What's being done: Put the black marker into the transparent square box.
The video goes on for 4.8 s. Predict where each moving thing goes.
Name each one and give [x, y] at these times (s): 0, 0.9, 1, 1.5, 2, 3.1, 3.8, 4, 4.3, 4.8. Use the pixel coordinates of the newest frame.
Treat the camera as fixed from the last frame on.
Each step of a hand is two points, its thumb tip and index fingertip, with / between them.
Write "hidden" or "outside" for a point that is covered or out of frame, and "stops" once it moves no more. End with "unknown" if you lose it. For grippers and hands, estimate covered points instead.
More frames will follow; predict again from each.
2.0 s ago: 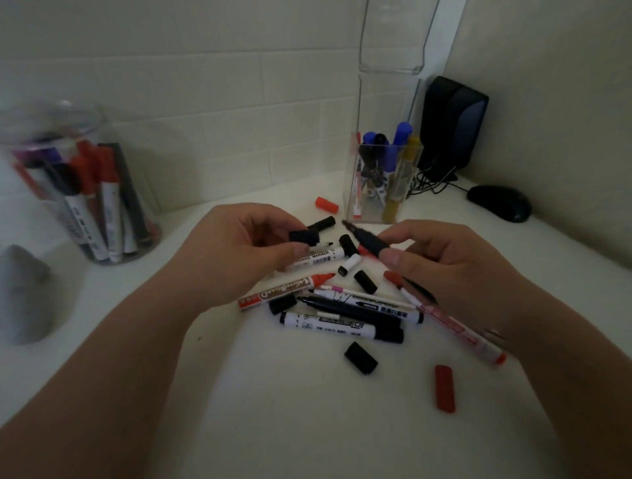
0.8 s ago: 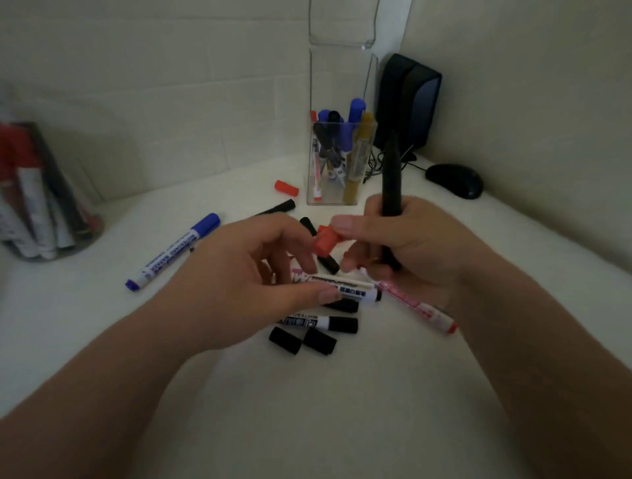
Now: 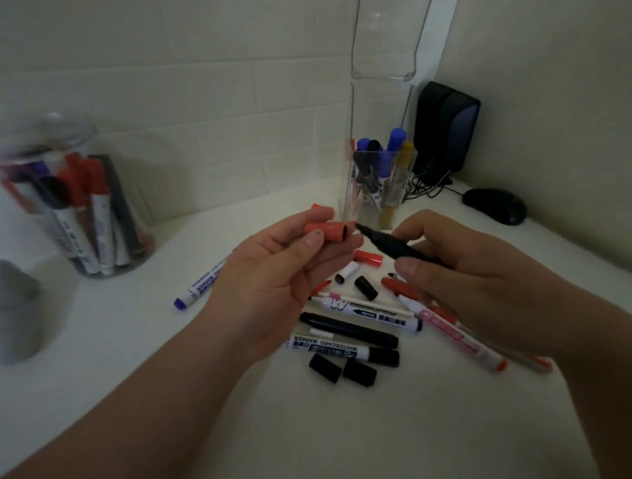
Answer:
matte black marker with red end: [410, 254] [404, 273] [400, 279] [384, 286] [373, 255] [384, 225] [417, 73] [392, 77] [359, 124] [359, 124]
dark red marker cap: [325, 231] [335, 264] [330, 274] [328, 272] [314, 252] [320, 255] [360, 109] [373, 105] hidden hidden
left hand: [318, 237]/[334, 214] [352, 278]/[359, 262] [353, 285]/[360, 269] [355, 287]/[361, 271] [332, 263]/[341, 249] [344, 240]/[331, 262] [323, 238]/[326, 226] [297, 248]/[313, 250] [301, 240]/[312, 258] [320, 242]/[314, 276]
right hand: [396, 256]/[386, 249] [392, 293]/[383, 273] [384, 291]/[373, 275] [385, 297]/[375, 290] [411, 264]/[401, 248] [432, 204]/[416, 199] [469, 34]/[489, 4] [418, 28]/[420, 18] [433, 87]/[417, 83] [449, 284]/[458, 289]

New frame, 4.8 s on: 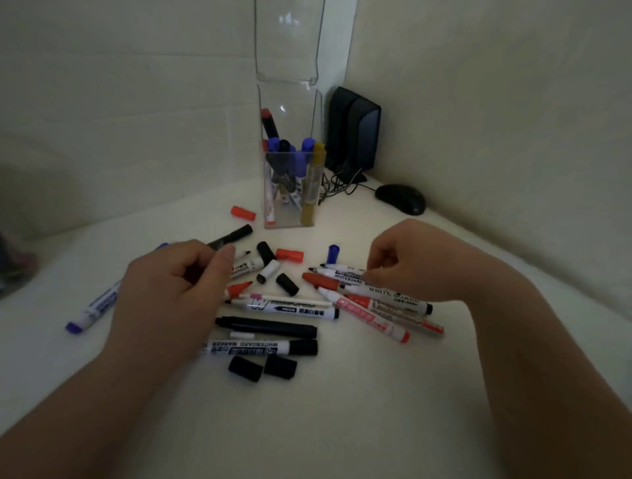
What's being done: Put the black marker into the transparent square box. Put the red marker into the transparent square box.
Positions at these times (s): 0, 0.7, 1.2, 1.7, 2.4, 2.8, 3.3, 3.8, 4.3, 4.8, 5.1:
long red marker cap with clip: [321, 281] [321, 281] [321, 281] [311, 279] [314, 254] [312, 232] [294, 263] [295, 275] [360, 228] [372, 271] [380, 296]
red-tipped whiteboard marker: [235, 290] [235, 290] [235, 290] [235, 290] [224, 271] [236, 265] [218, 275] [226, 284] [211, 276] [213, 293] [185, 306]
left hand: [229, 243]/[226, 278] [206, 226]/[205, 277] [69, 179]/[67, 254] [184, 286]/[180, 281] [217, 283]/[237, 264] [229, 277]/[248, 266] [254, 274]/[264, 259] [263, 281]/[271, 265] [231, 274]/[226, 271] [230, 290]/[228, 286] [190, 251]/[205, 254]
right hand: [358, 271]/[366, 275] [365, 285]/[377, 291] [349, 256]/[356, 261] [307, 272]/[309, 272] [311, 244]/[307, 220] [327, 229]/[317, 218] [302, 273]/[295, 251] [289, 278]/[280, 266] [354, 233]/[359, 223] [367, 283]/[365, 264] [377, 302]/[374, 290]

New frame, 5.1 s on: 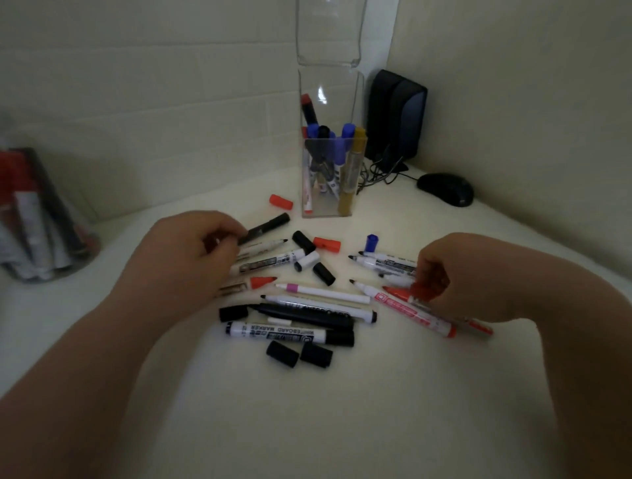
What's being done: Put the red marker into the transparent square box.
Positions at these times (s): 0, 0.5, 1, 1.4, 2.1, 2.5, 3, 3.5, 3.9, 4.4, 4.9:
long red marker cap with clip: [423, 290] [420, 275] [391, 220] [375, 257] [367, 240] [356, 250] [337, 263] [356, 252] [354, 258] [346, 271] [338, 235]
red-tipped whiteboard marker: [439, 311] [423, 296] [365, 249] [353, 257] [355, 270] stops
glossy black marker with red end: [254, 232] [254, 232] [254, 232] [254, 232] [288, 195] [307, 277] [270, 268] [294, 271] [289, 273] [283, 284] [282, 281]
slim black marker cap: [279, 220] [279, 220] [279, 220] [279, 220] [293, 194] [326, 277] [312, 286] stops
left hand: [233, 236]/[247, 240] [212, 228]/[221, 248] [352, 295]/[325, 312] [258, 207]/[248, 193] [288, 194]/[288, 210] [327, 278]/[325, 266] [281, 271]/[294, 267] [306, 274]/[337, 229] [313, 283]/[302, 276] [327, 289]/[324, 273] [248, 186]/[311, 245]
right hand: [419, 296]/[416, 284] [410, 297]/[399, 275] [373, 250]/[371, 219] [364, 254]/[360, 240] [364, 246]/[356, 220] [348, 259]/[339, 230] [331, 272]/[324, 246] [347, 258]/[334, 252] [337, 264]/[329, 245] [333, 277]/[317, 267] [319, 247]/[308, 253]

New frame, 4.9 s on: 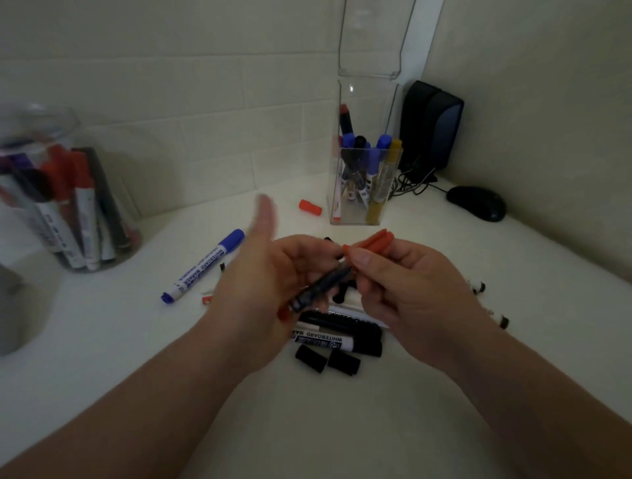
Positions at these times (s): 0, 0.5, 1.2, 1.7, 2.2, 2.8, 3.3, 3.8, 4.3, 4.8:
long red marker cap with clip: [370, 246] [413, 169] [373, 139] stops
glossy black marker with red end: [318, 288] [350, 216] hidden hidden hidden hidden hidden hidden hidden hidden
white marker with pink-red label: [437, 339] [437, 339] [437, 339] [428, 332] [392, 247] [381, 239] [387, 229] [365, 246] [366, 243] [357, 257]
bright red marker cap: [310, 207] [310, 207] [310, 207] [310, 207] [310, 207] [310, 207] [307, 197] [297, 231] [297, 221] [294, 235]
left hand: [293, 196]/[346, 255] [252, 246]/[264, 258] [255, 209]/[230, 259] [273, 224]/[250, 272] [283, 247]/[297, 240] [300, 200]/[306, 186] [301, 193]/[306, 200] [295, 238]/[310, 234] [295, 246]/[302, 237] [289, 226]/[299, 230]
right hand: [355, 257]/[342, 262] [398, 178]/[397, 159] [396, 113]/[391, 113] [415, 340]/[435, 337] [391, 269]/[401, 275] [381, 252]/[386, 262] [386, 244]/[377, 228] [378, 259]/[368, 238] [407, 262]/[371, 237] [373, 272]/[353, 254]

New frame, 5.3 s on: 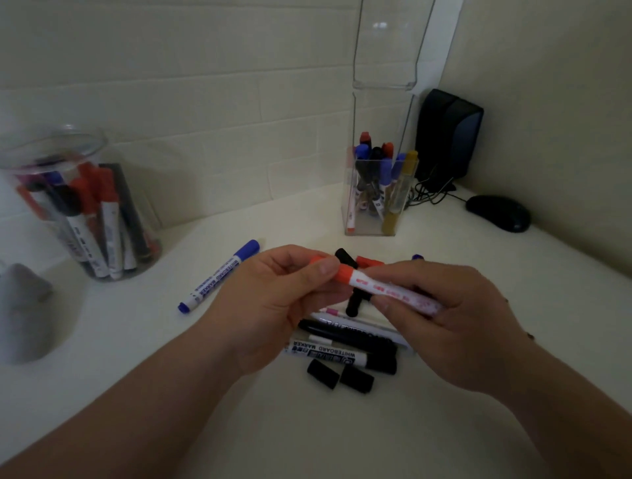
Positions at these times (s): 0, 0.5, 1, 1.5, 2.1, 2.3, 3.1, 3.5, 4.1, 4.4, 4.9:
red-tipped whiteboard marker: [395, 293] [395, 293] [395, 293] [404, 296] [418, 261] [390, 278] [395, 298] [368, 303] [378, 304] [375, 329] [407, 187]
white marker with pink-red label: [395, 293] [360, 278] [407, 303] [411, 327] stops
bright red marker cap: [334, 270] [321, 250] [299, 242] [316, 256] [318, 251] [310, 250] [333, 279] [325, 285] [324, 264] [335, 273] [444, 109]
left hand: [332, 268]/[341, 268] [320, 251]/[328, 244] [294, 239]/[286, 236] [318, 260]/[310, 248] [312, 250]/[325, 252] [314, 248]/[331, 249] [346, 284]/[359, 282] [341, 297]/[353, 286] [345, 273]/[353, 275] [357, 292]/[356, 292] [263, 245]/[281, 248]
right hand: [376, 293]/[357, 266] [373, 280]/[357, 277] [415, 310]/[435, 307] [413, 303]/[431, 305] [423, 271]/[412, 257] [394, 287]/[380, 278] [386, 301]/[366, 276] [379, 310]/[349, 294] [373, 291]/[350, 302] [365, 311]/[349, 309] [427, 155]/[448, 95]

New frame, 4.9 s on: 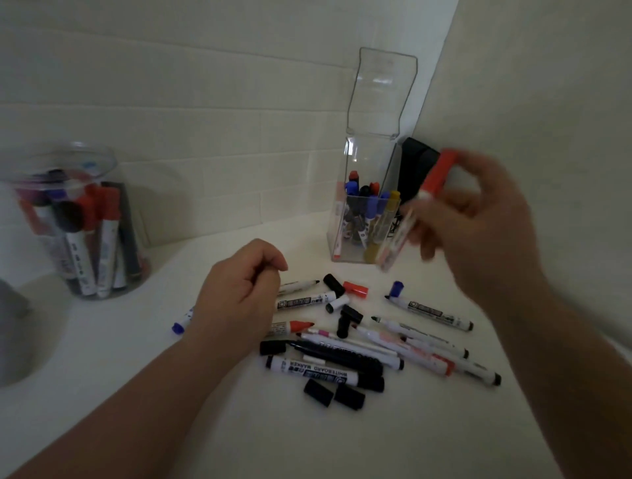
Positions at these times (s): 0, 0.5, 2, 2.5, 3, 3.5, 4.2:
red-tipped whiteboard marker: [282, 328] [285, 329] [315, 314] [322, 321] [328, 313] [334, 300] [395, 144]
red-tipped whiteboard marker: [404, 227] [362, 179] stops
bright red marker cap: [438, 173] [363, 161] stops
bright red marker cap: [355, 289] [355, 289] [353, 303] [348, 319] [352, 309] [362, 294] [435, 106]
left hand: [267, 269]/[288, 273] [290, 316]/[285, 307] [337, 316]/[340, 308] [341, 326]/[343, 320] [345, 314]/[348, 310] [349, 302]/[356, 291] [312, 265]/[312, 251]
right hand: [418, 202]/[436, 158] [387, 140]/[391, 126] [368, 309]/[363, 296] [360, 317]/[352, 316] [361, 310]/[352, 315] [362, 283]/[359, 306] [423, 106]/[444, 101]

